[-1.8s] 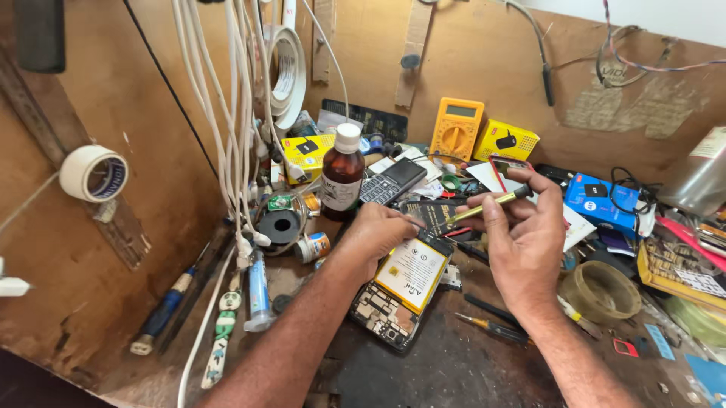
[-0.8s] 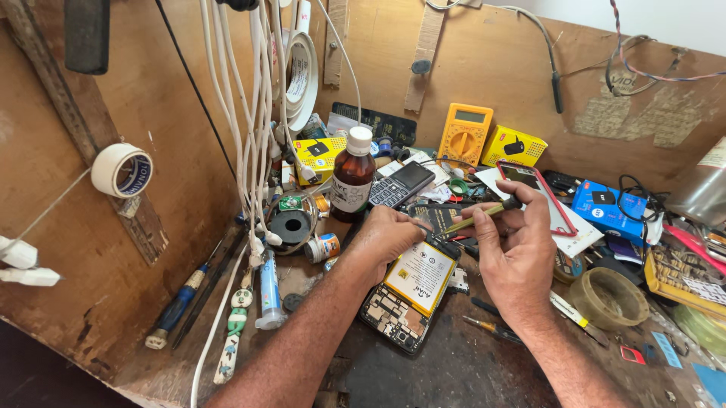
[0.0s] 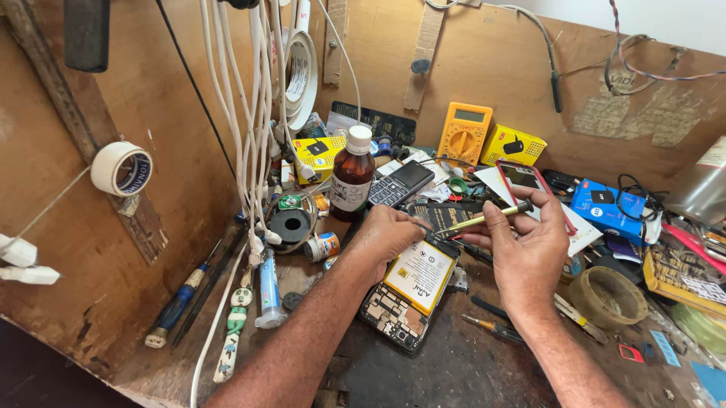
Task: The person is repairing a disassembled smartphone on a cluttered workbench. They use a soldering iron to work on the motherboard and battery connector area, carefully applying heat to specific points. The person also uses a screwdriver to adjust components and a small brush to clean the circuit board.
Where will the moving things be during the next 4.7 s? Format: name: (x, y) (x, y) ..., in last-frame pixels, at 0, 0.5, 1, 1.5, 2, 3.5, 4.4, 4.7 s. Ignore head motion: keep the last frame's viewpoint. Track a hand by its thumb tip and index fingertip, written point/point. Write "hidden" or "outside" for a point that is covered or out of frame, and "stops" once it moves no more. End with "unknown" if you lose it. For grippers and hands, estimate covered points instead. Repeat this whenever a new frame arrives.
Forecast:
yellow-green precision screwdriver: (482, 219) (484, 220) (484, 220) (494, 213) (489, 217) (448, 223) (456, 227) (461, 227)
right hand: (490, 206)/(509, 190) (489, 206)/(508, 190) (488, 207)/(509, 190) (493, 204)/(519, 187) (490, 207)/(516, 187) (429, 235)/(436, 235) (436, 233)/(438, 232) (438, 231)/(446, 240)

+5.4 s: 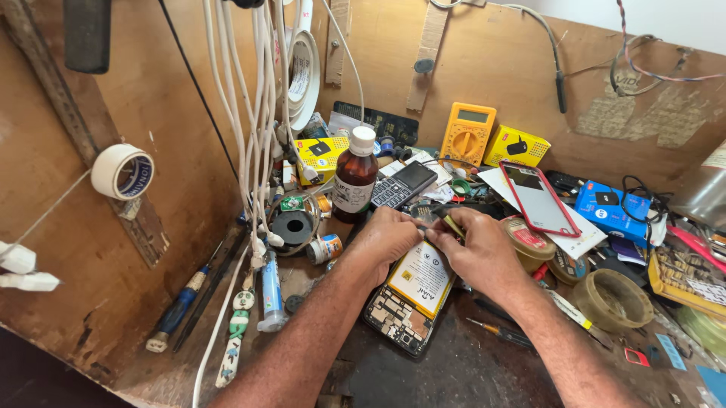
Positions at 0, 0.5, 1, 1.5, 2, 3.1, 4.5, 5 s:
yellow-green precision screwdriver: (454, 227) (486, 223) (491, 258) (506, 266) (495, 271) (472, 229) (462, 232) (463, 232)
right hand: (433, 235)/(441, 235) (468, 224)/(483, 243) (474, 269)/(479, 259) (479, 274)/(491, 268) (472, 278)/(477, 266) (451, 233)/(447, 239) (440, 241)/(437, 238) (437, 238)/(439, 240)

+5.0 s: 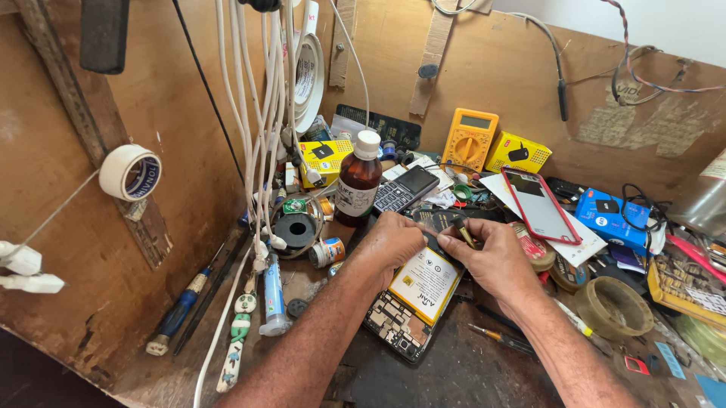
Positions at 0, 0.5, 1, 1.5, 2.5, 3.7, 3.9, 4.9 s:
yellow-green precision screwdriver: (466, 236) (490, 211) (504, 214) (488, 218) (482, 220) (480, 221) (477, 220) (475, 208)
right hand: (440, 241)/(442, 243) (479, 208)/(469, 214) (499, 213)/(511, 195) (477, 220)/(509, 178) (469, 225)/(495, 183) (465, 226)/(489, 186) (457, 224)/(485, 198) (453, 214)/(474, 197)

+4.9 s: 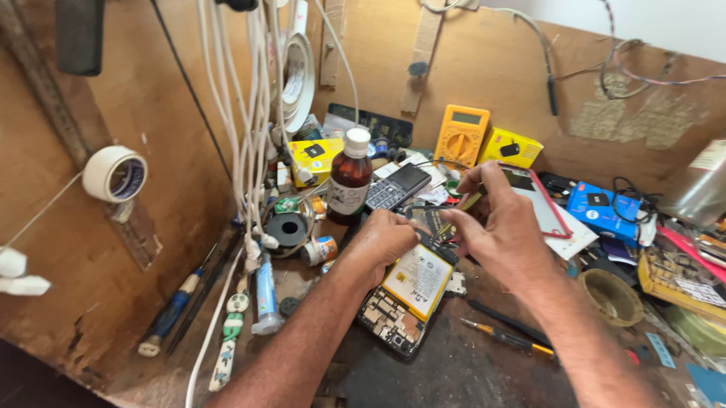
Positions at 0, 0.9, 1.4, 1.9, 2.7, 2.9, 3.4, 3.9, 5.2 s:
yellow-green precision screwdriver: (467, 205) (467, 204) (465, 209) (469, 207) (466, 208) (471, 209) (457, 214) (466, 218) (513, 231)
right hand: (446, 211)/(466, 194) (458, 219)/(466, 205) (448, 211)/(477, 206) (450, 220)/(458, 203) (461, 220)/(464, 214) (454, 219)/(471, 218) (442, 217)/(459, 206) (446, 222)/(464, 211) (490, 230)/(510, 249)

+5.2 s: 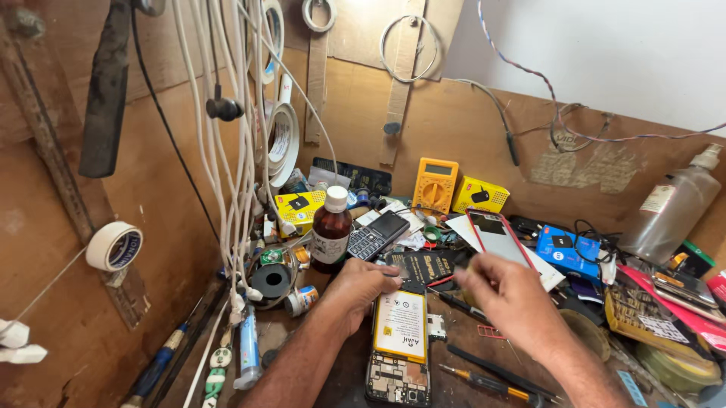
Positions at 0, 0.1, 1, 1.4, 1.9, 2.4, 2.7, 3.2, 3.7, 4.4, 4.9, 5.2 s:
yellow-green precision screwdriver: (476, 275) (473, 298) (465, 314) (467, 312) (466, 312) (465, 311) (474, 290) (463, 276) (464, 286) (457, 290) (487, 286) (480, 286)
left hand: (398, 284)/(400, 275) (398, 285)/(402, 278) (396, 292)/(402, 282) (406, 291)/(404, 282) (407, 295)/(404, 288) (409, 296)/(412, 286) (409, 294)/(415, 284) (403, 298)/(411, 284) (401, 298)/(412, 284) (402, 294)/(411, 271) (408, 291)/(413, 270) (409, 290)/(415, 270)
right hand: (456, 275)/(476, 292) (453, 300)/(477, 310) (452, 318)/(461, 308) (446, 315)/(464, 312) (445, 317)/(464, 305) (448, 319)/(466, 306) (459, 292)/(470, 285) (449, 277)/(450, 273) (447, 285)/(447, 285) (437, 290)/(441, 290) (467, 281)/(461, 284) (466, 281)/(458, 281)

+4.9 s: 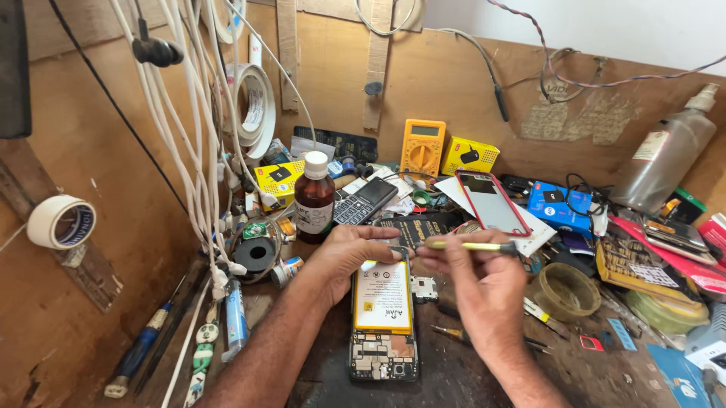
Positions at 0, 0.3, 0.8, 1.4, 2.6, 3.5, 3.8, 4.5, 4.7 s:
yellow-green precision screwdriver: (474, 246) (467, 246) (459, 251) (457, 253) (453, 259) (490, 241) (492, 230) (459, 268) (458, 267)
left hand: (394, 257)/(400, 235) (395, 255)/(401, 236) (397, 260)/(404, 238) (398, 262)/(402, 240) (399, 263)/(401, 234) (402, 264)/(407, 244) stops
right hand: (453, 242)/(447, 246) (452, 242)/(444, 243) (444, 248)/(438, 250) (438, 251)/(440, 253) (430, 255)/(434, 255) (477, 234)/(469, 241) (478, 237)/(468, 250) (439, 278)/(460, 276) (441, 279)/(461, 278)

